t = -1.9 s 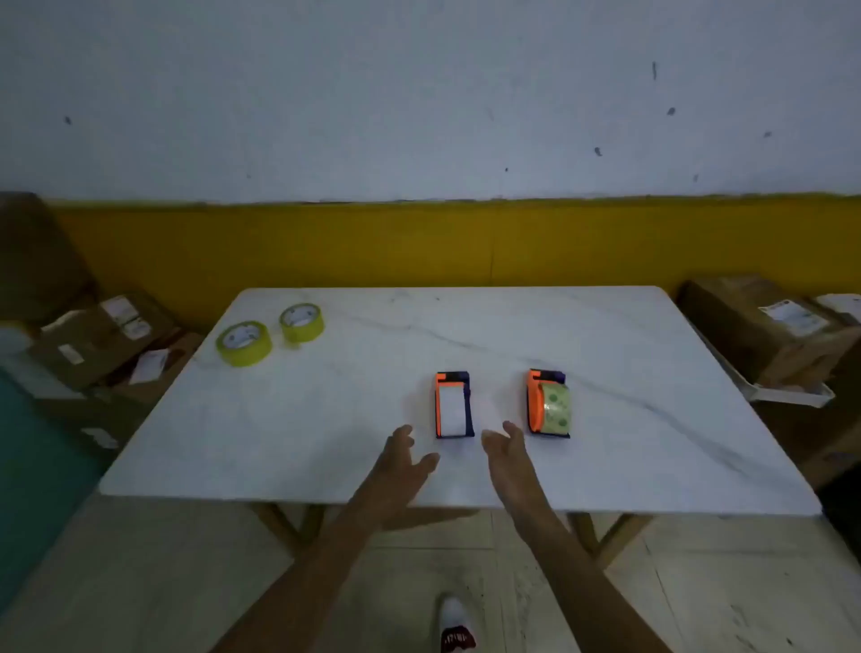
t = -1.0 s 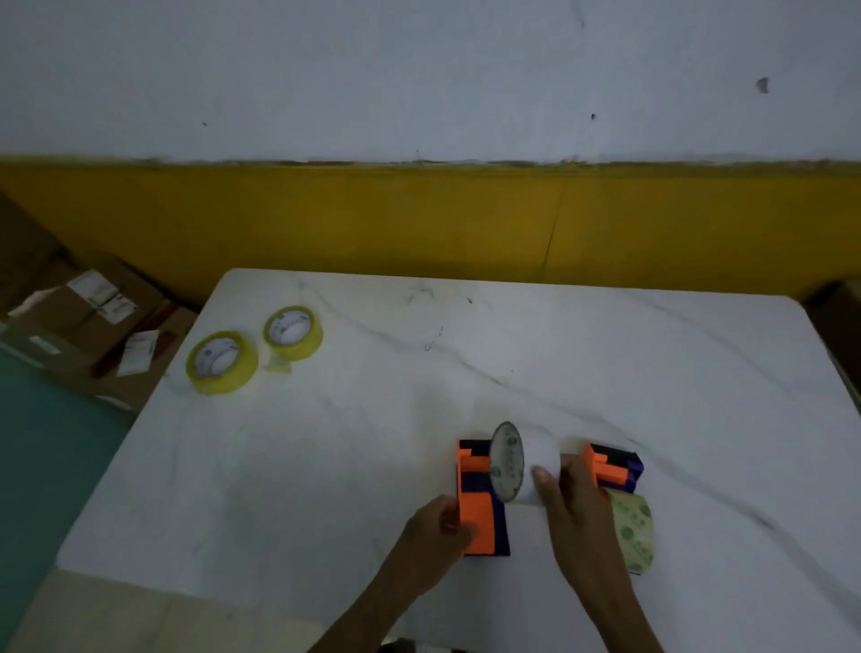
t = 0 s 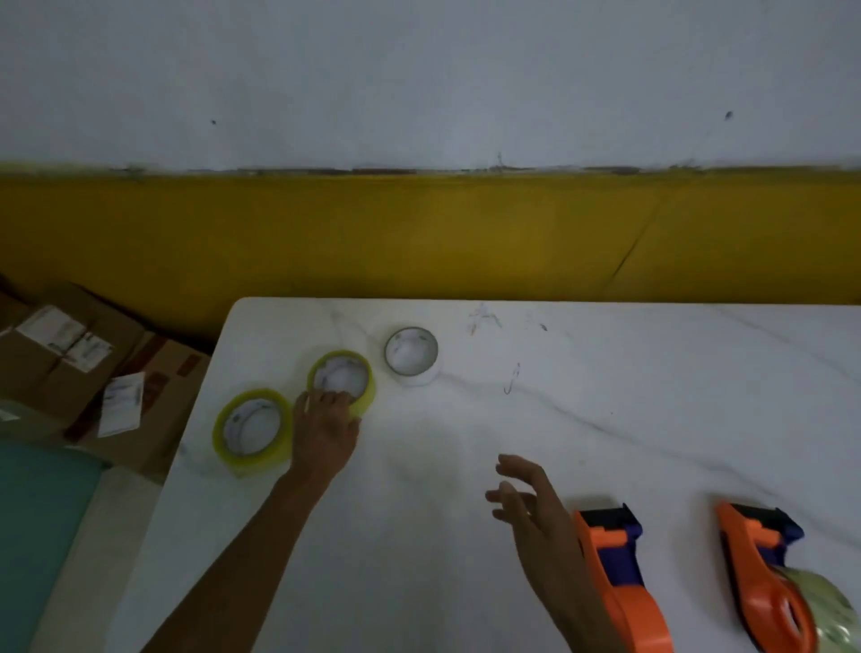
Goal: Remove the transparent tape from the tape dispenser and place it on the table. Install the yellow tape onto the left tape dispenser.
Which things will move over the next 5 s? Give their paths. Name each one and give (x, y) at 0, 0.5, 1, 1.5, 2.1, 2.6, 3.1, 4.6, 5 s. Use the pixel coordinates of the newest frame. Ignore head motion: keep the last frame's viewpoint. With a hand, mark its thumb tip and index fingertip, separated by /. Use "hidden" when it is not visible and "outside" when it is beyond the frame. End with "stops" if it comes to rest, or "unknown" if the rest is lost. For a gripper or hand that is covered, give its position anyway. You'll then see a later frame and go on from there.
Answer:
yellow tape roll: (342, 381) (539, 543) outside outside (664, 642) (663, 630) (651, 617) (634, 625) (636, 623)
green patterned tape roll: (823, 614) (823, 614) (823, 614) (823, 614) (823, 614) (823, 614) (823, 614) (823, 614) (801, 609)
orange and blue tape dispenser: (622, 579) (622, 579) (622, 579) (624, 587) (639, 580) (635, 582) (630, 582) (611, 579) (611, 577)
left hand: (355, 427)/(344, 405) (542, 507)/(552, 509) (657, 636)/(652, 629) outside outside/(660, 635) (661, 645)/(681, 629) outside/(673, 644) outside/(638, 606) outside/(625, 608)
right hand: (506, 487)/(497, 465) (570, 583)/(556, 537) outside outside (680, 591)/(660, 604) outside (658, 537)/(656, 527) (656, 586)/(657, 609) (846, 641)/(828, 614)

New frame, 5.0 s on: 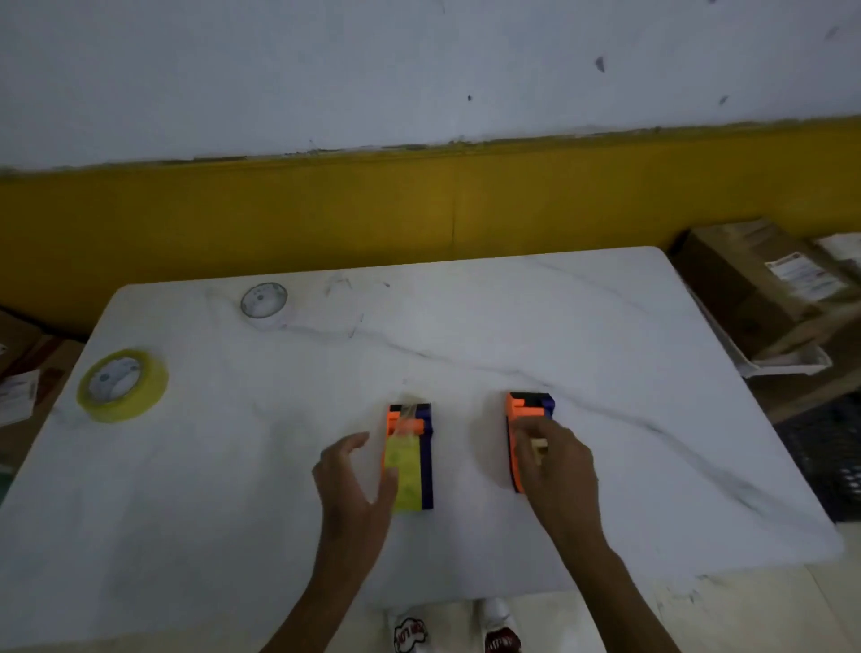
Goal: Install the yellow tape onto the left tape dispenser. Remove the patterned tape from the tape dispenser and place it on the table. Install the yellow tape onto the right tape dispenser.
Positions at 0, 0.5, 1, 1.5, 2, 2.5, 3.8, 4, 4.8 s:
green patterned tape roll: (540, 446) (546, 451) (613, 423) (405, 367) (207, 322) stops
yellow tape roll: (122, 384) (122, 384) (122, 384) (122, 384) (122, 384) (139, 399) (599, 477) (585, 467) (554, 468)
orange and blue tape dispenser: (527, 434) (533, 436) (536, 452) (550, 450) (550, 450) (550, 450) (528, 452) (525, 452) (515, 453)
left hand: (392, 468)/(369, 436) (562, 447)/(565, 447) (565, 470)/(557, 474) (428, 397)/(387, 340) (215, 337)/(181, 305) (142, 402)/(142, 395) (560, 457)/(561, 485) (553, 447)/(556, 473) (523, 438)/(543, 445)
right hand: (520, 435)/(514, 422) (563, 475)/(568, 460) (640, 436)/(647, 427) (441, 364)/(433, 360) (267, 360)/(261, 357) (243, 358)/(233, 357) (618, 454)/(620, 495) (604, 439)/(596, 478) (571, 429)/(558, 444)

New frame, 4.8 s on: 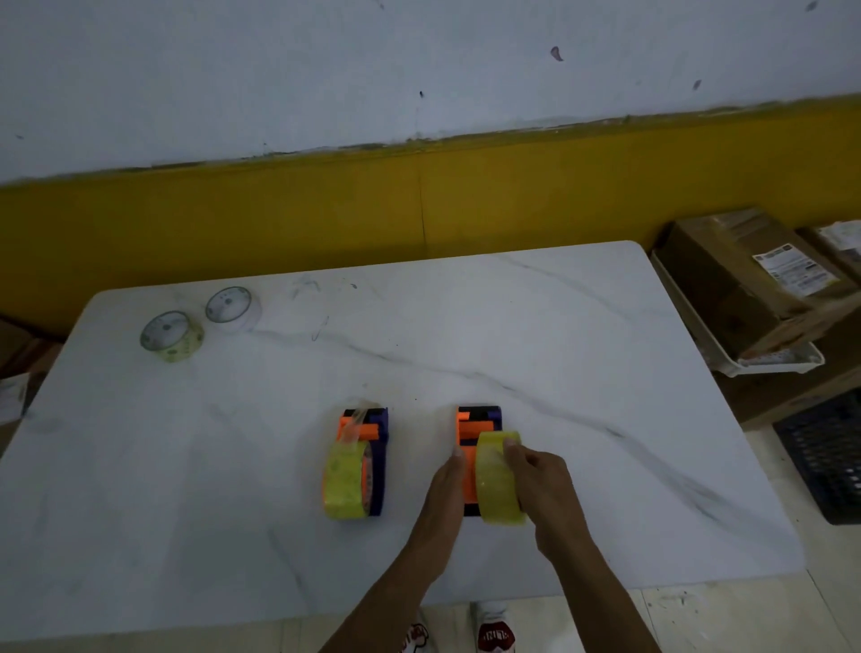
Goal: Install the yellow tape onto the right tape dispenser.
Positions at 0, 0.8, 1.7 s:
yellow tape roll: (499, 477) (484, 478) (479, 466)
left hand: (463, 448)/(488, 453) (505, 486)/(498, 467) (502, 469)/(500, 458)
right hand: (510, 439)/(502, 452) (501, 424)/(493, 429) (486, 393)/(481, 386)

